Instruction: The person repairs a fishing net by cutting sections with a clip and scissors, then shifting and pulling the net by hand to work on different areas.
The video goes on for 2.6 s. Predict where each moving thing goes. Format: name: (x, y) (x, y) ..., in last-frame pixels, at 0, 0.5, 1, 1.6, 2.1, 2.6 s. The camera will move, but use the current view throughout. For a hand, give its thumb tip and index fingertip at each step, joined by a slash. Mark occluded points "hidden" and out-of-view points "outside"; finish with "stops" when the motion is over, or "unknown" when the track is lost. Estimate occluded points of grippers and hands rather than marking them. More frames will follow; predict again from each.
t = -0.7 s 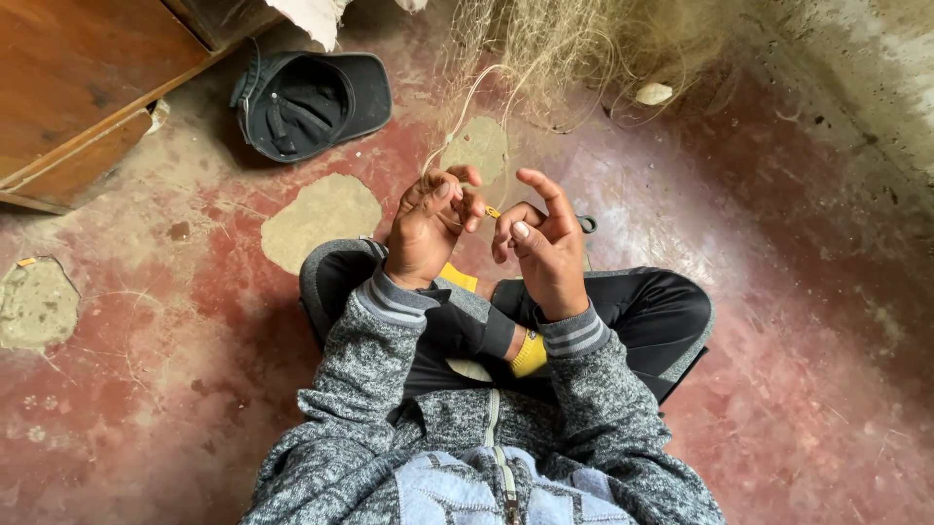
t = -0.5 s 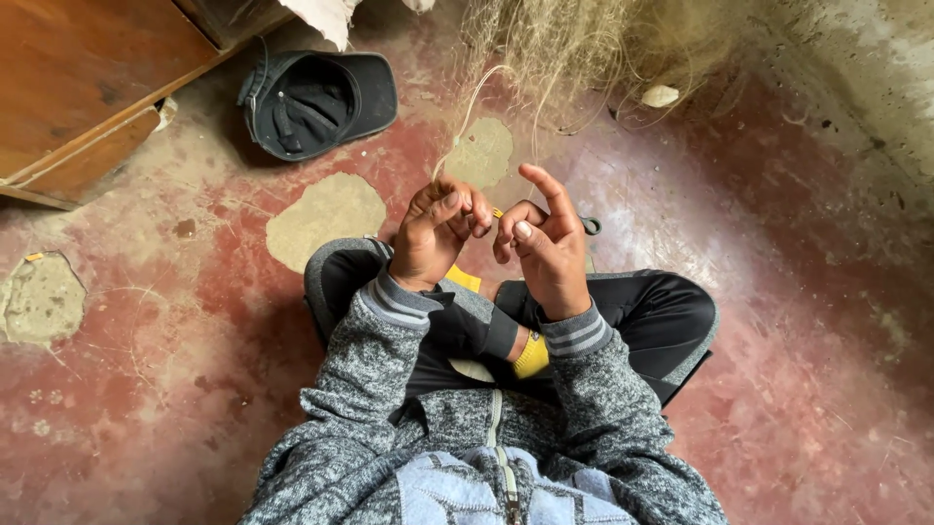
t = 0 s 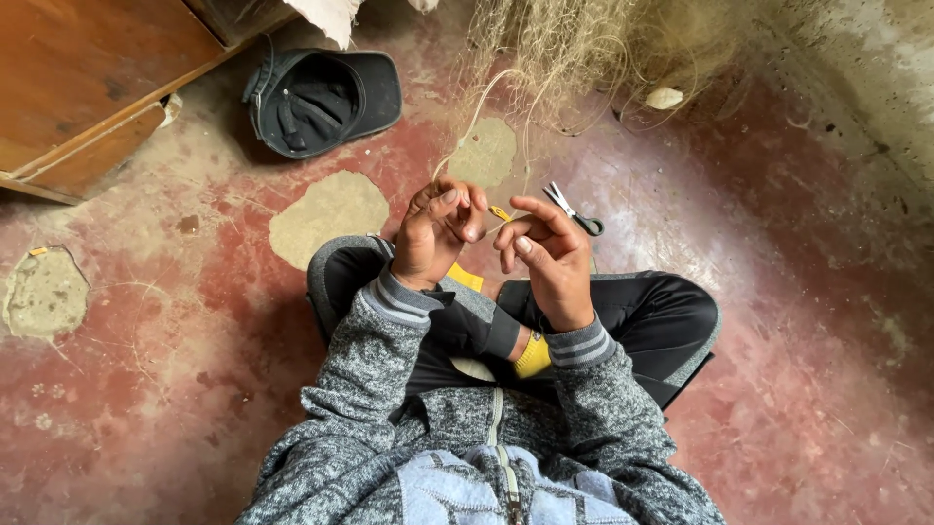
yellow netting needle: (502, 214) (502, 214) (502, 213) (498, 225) (518, 218) (460, 158)
pale fishing net cord: (466, 131) (449, 131) (436, 129) (428, 130) (425, 131) (432, 138)
left hand: (457, 193)/(461, 204) (448, 192)/(455, 202) (434, 191)/(443, 200) (423, 186)/(434, 192) (425, 186)/(433, 188) (452, 219)/(456, 190)
right hand: (519, 241)/(518, 197) (559, 214)/(552, 187) (506, 233)/(510, 225) (508, 230)/(514, 224) (517, 219)/(515, 217) (466, 153)/(463, 146)

